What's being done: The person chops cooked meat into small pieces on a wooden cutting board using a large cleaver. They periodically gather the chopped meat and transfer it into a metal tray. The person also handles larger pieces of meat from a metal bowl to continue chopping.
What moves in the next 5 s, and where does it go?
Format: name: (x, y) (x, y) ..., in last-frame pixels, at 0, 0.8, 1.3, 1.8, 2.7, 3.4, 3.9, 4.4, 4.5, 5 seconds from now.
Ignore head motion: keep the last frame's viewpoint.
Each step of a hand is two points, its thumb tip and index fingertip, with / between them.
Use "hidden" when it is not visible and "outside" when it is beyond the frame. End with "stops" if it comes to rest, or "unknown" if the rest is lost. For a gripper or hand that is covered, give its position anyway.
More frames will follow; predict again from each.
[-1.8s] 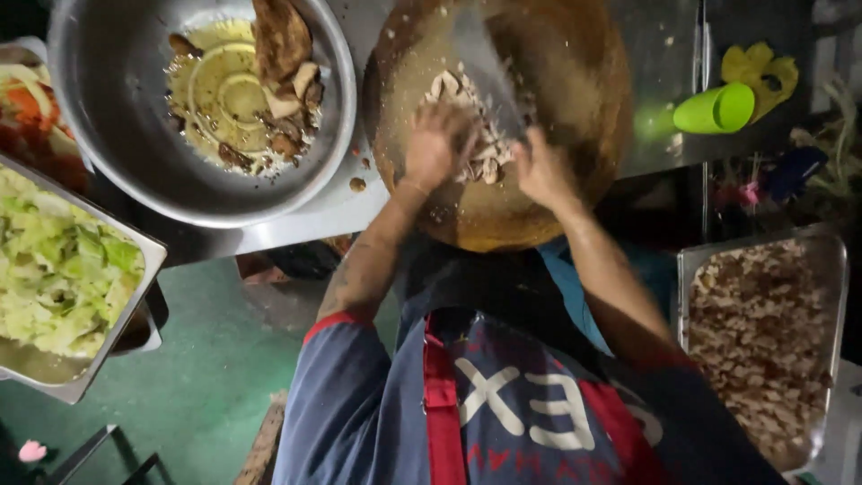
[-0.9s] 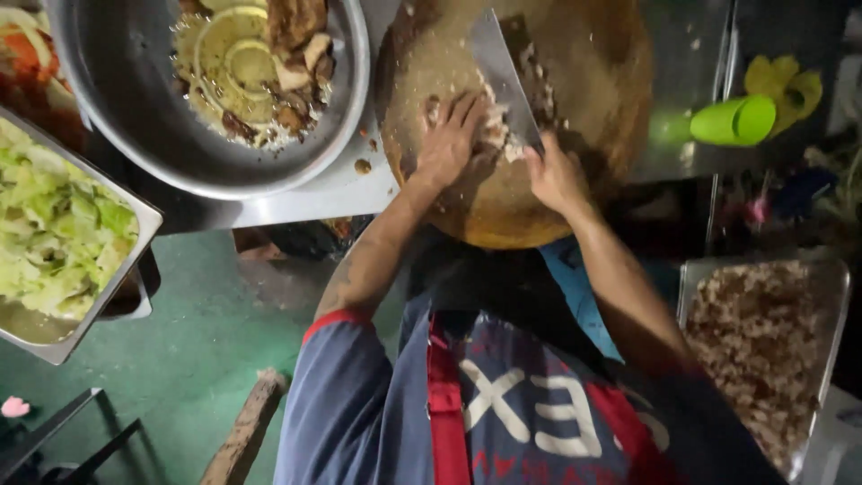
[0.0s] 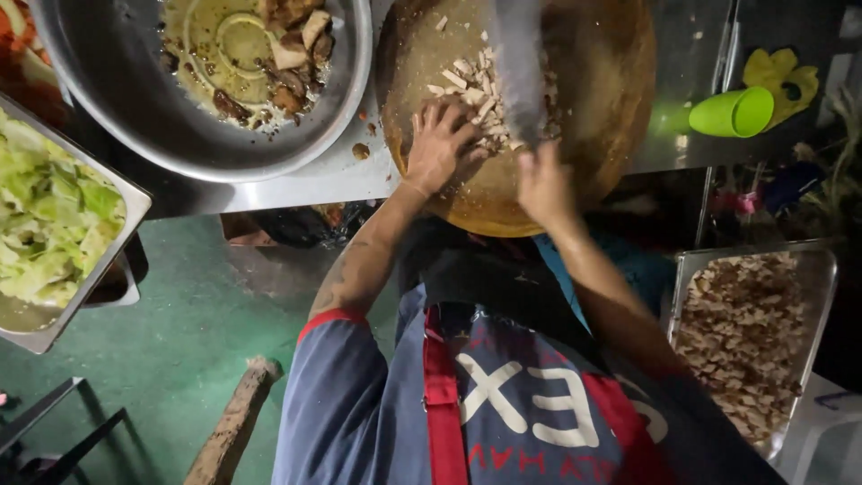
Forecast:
large steel cleaver: (519, 70) (530, 55) (543, 61) (498, 77) (473, 72) (502, 85) (528, 63) stops
pile of chopped cooked meat: (492, 101) (506, 96) (499, 94) (502, 98) (502, 99) (517, 96) (508, 104) stops
left hand: (485, 157)/(475, 133) (483, 115)/(484, 71) (498, 131)/(495, 117) (482, 152)/(473, 127) (454, 151)/(443, 137) (516, 156)/(476, 83) (393, 145)/(388, 138) (377, 134)/(370, 131) (384, 139)/(376, 129) (392, 154)/(384, 151)
right hand: (527, 155)/(536, 149) (545, 137)/(555, 134) (539, 151)/(550, 148) (522, 155)/(531, 146) (497, 164)/(507, 154) (525, 157)/(535, 147) (539, 138)/(553, 131) (538, 140)/(555, 133) stops

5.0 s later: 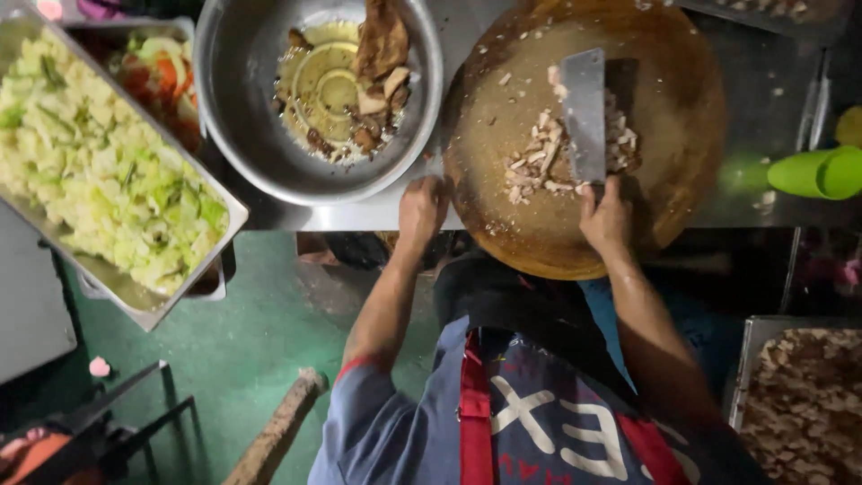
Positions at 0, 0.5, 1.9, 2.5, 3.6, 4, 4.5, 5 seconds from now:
large steel cleaver: (585, 116) (579, 114) (591, 89) (585, 90) (575, 110) (538, 134) (546, 119) (517, 129)
left hand: (446, 188)/(439, 185) (542, 92)/(510, 50) (553, 156)/(534, 113) (550, 184)/(544, 148) (524, 174)/(538, 138) (518, 176)/(525, 156) (517, 194)/(516, 180) (506, 196)/(505, 183)
right hand: (587, 188)/(606, 179) (579, 189)/(602, 181) (594, 172)/(605, 169) (589, 182)/(600, 175) (587, 191)/(597, 183) (563, 201)/(572, 198) (557, 200)/(569, 191) (544, 199)/(554, 191)

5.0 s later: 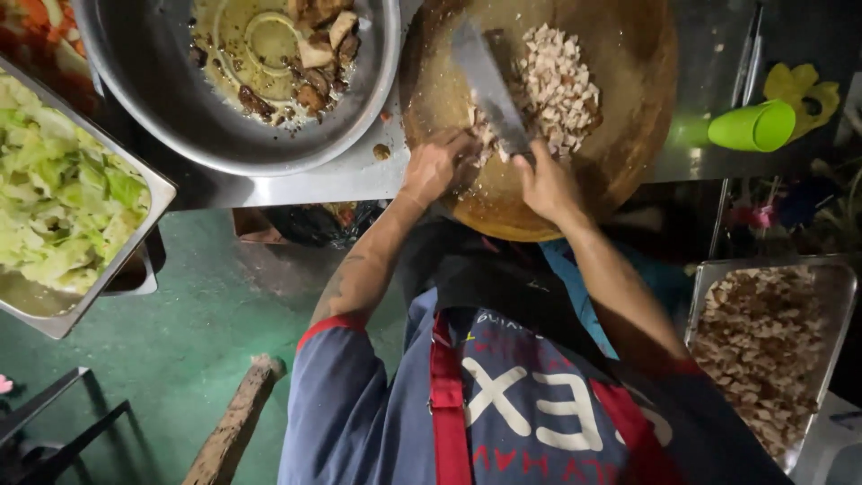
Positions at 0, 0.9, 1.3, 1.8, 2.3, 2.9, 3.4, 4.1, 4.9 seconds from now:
large steel cleaver: (486, 85) (468, 98) (471, 89) (574, 64) (548, 74) (517, 78) (526, 76) (490, 83) (503, 60)
left hand: (476, 159)/(475, 145) (465, 160)/(465, 158) (463, 161)/(465, 158) (507, 137)/(512, 124) (522, 131)/(507, 93) (497, 162)/(489, 111) (489, 153)/(479, 119) (451, 147)/(436, 123) (469, 134)/(464, 125)
right hand: (516, 162)/(525, 153) (498, 169)/(509, 161) (500, 176)/(511, 170) (572, 150)/(582, 145) (561, 148)/(574, 136) (540, 155)/(551, 150) (533, 165)/(543, 154) (511, 173)/(521, 164) (513, 149)/(525, 140)

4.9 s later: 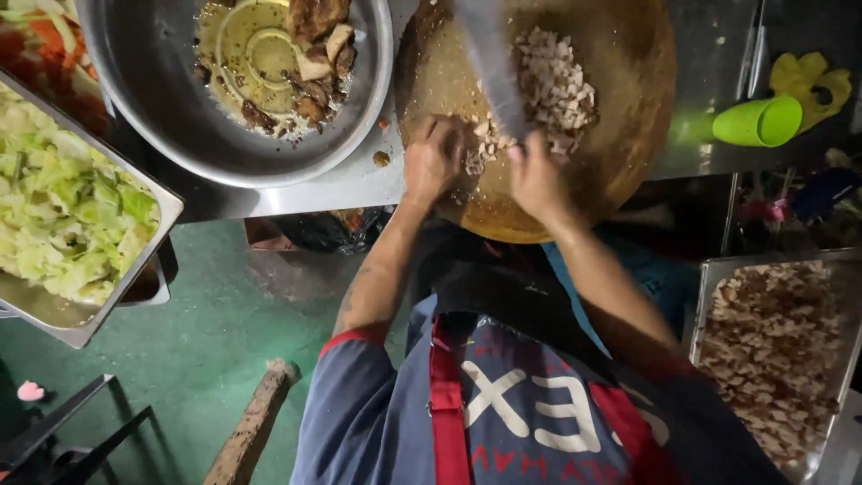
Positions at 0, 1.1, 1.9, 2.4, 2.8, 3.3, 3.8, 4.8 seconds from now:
large steel cleaver: (492, 67) (551, 60) (613, 66) (607, 43) (573, 53) (570, 62) (505, 87) (544, 87)
pile of chopped cooked meat: (544, 97) (534, 99) (556, 91) (556, 94) (533, 99) (529, 101) (529, 117) (529, 117)
left hand: (463, 141)/(457, 131) (516, 151)/(478, 98) (556, 84)/(523, 27) (550, 154)/(550, 101) (522, 150)/(514, 100) (503, 142)/(483, 86) (525, 173)/(514, 107) (496, 164)/(472, 97)
right hand: (506, 154)/(518, 145) (572, 137)/(582, 131) (614, 139)/(621, 141) (614, 140)/(624, 131) (578, 142)/(589, 136) (555, 156)/(565, 153) (517, 160)/(524, 154) (549, 169)/(567, 144)

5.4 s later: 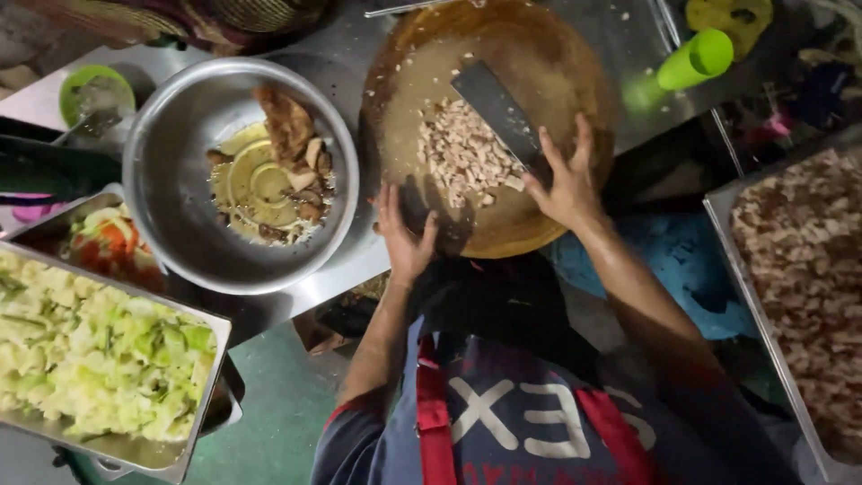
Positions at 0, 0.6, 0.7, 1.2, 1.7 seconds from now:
large steel cleaver: (496, 113) (506, 120) (530, 116) (487, 112) (528, 108)
pile of chopped cooked meat: (467, 151) (467, 151) (467, 151) (471, 134) (469, 129)
left hand: (437, 216)/(394, 185) (449, 205)/(411, 168) (452, 197)/(418, 160) (465, 165)/(448, 136) (481, 186)/(473, 164)
right hand: (524, 173)/(538, 132) (549, 190)/(556, 161) (555, 195)/(567, 170) (511, 194)/(527, 182) (541, 185)/(542, 184)

